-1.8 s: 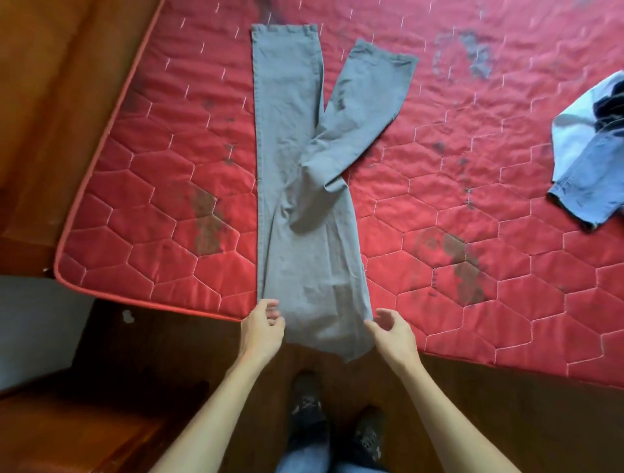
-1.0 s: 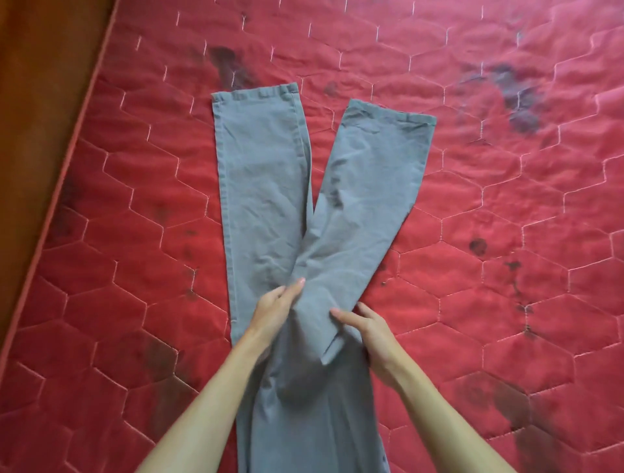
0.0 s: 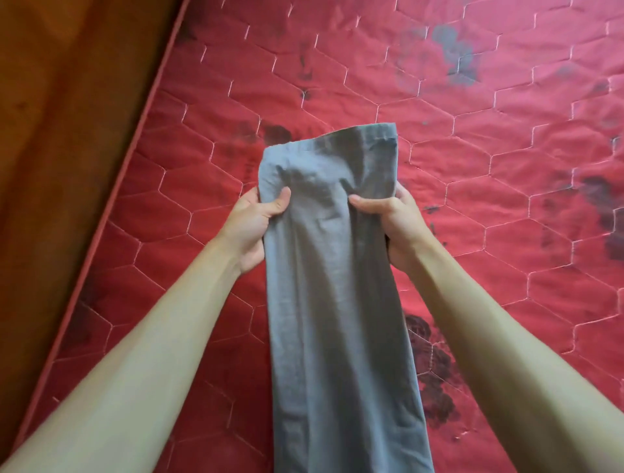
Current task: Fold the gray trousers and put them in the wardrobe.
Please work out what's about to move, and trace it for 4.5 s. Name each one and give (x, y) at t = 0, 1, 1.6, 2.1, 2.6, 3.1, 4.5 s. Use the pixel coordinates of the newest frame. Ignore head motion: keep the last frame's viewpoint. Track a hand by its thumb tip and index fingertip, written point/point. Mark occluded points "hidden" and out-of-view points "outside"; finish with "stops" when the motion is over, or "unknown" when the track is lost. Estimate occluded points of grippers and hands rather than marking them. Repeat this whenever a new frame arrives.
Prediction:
gray trousers: (339, 312) (346, 413) outside outside outside outside outside
left hand: (291, 193)/(297, 185) outside/(313, 458) outside outside outside outside outside
right hand: (349, 208)/(349, 187) outside outside outside outside outside outside

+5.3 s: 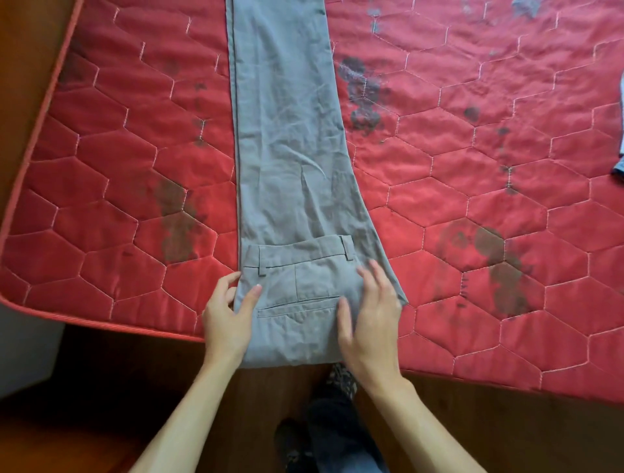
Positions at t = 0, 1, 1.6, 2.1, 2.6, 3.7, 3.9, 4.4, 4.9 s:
gray trousers: (302, 215) (303, 220) (304, 235) (305, 262) (305, 186) (306, 177) (304, 174) (294, 149) (294, 102)
left hand: (260, 286)/(243, 273) (272, 310)/(254, 277) (252, 356)/(248, 350) (254, 417)/(247, 366) (255, 211)/(233, 194) (291, 217)/(267, 189) (272, 233)/(239, 203) (211, 169)/(220, 152) (246, 112)/(240, 128)
right hand: (345, 299)/(360, 267) (349, 317)/(361, 282) (365, 354)/(379, 377) (392, 391)/(398, 368) (358, 218)/(375, 179) (367, 226)/(387, 202) (366, 238)/(376, 232) (383, 154)/(398, 151) (345, 111)/(357, 105)

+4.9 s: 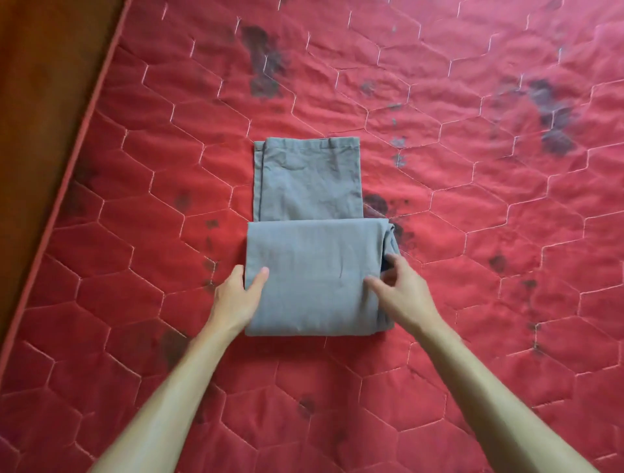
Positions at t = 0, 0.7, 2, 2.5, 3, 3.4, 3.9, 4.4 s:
gray trousers: (314, 258) (319, 273) (322, 243) (312, 249) (286, 291) hidden hidden hidden
left hand: (263, 269)/(256, 286) (269, 284)/(246, 288) (311, 239)/(303, 206) (293, 265)/(255, 267) (241, 343)/(242, 306) unknown
right hand: (369, 277)/(380, 258) (369, 294)/(398, 316) (319, 248)/(327, 215) (355, 254)/(378, 234) (365, 248)/(358, 249) unknown

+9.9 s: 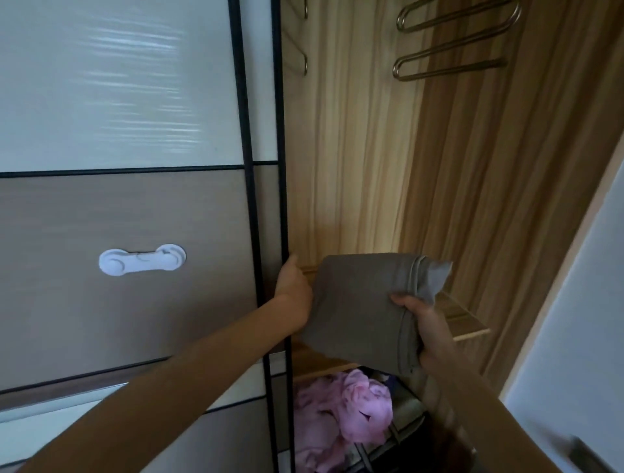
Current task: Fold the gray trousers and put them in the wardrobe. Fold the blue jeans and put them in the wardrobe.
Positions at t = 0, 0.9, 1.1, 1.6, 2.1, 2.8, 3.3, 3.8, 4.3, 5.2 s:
gray trousers: (369, 310) (283, 335) (274, 341) (267, 343) (268, 346) (268, 346) hidden hidden hidden hidden
left hand: (317, 289)/(311, 270) (265, 351)/(259, 330) (258, 362)/(249, 338) (249, 377)/(248, 342) (260, 362)/(249, 355) outside unknown
right hand: (390, 297)/(391, 292) (288, 310)/(288, 323) (281, 319)/(290, 323) (279, 335)/(279, 317) (275, 337)/(273, 336) outside unknown

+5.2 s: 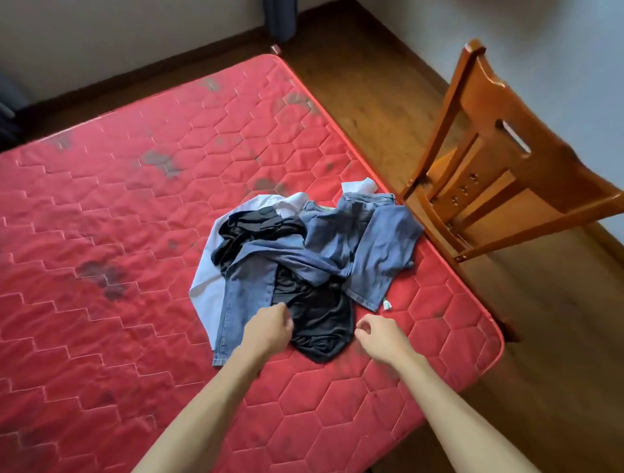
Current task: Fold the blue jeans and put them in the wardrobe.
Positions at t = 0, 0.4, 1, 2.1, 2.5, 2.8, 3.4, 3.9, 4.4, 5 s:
blue jeans: (317, 249) (317, 249) (325, 252) (238, 340) outside hidden hidden hidden hidden hidden
left hand: (287, 317)/(286, 319) (316, 292)/(320, 267) (325, 261)/(327, 260) outside unknown
right hand: (357, 332)/(355, 331) (348, 287)/(348, 273) (344, 279)/(341, 263) outside unknown

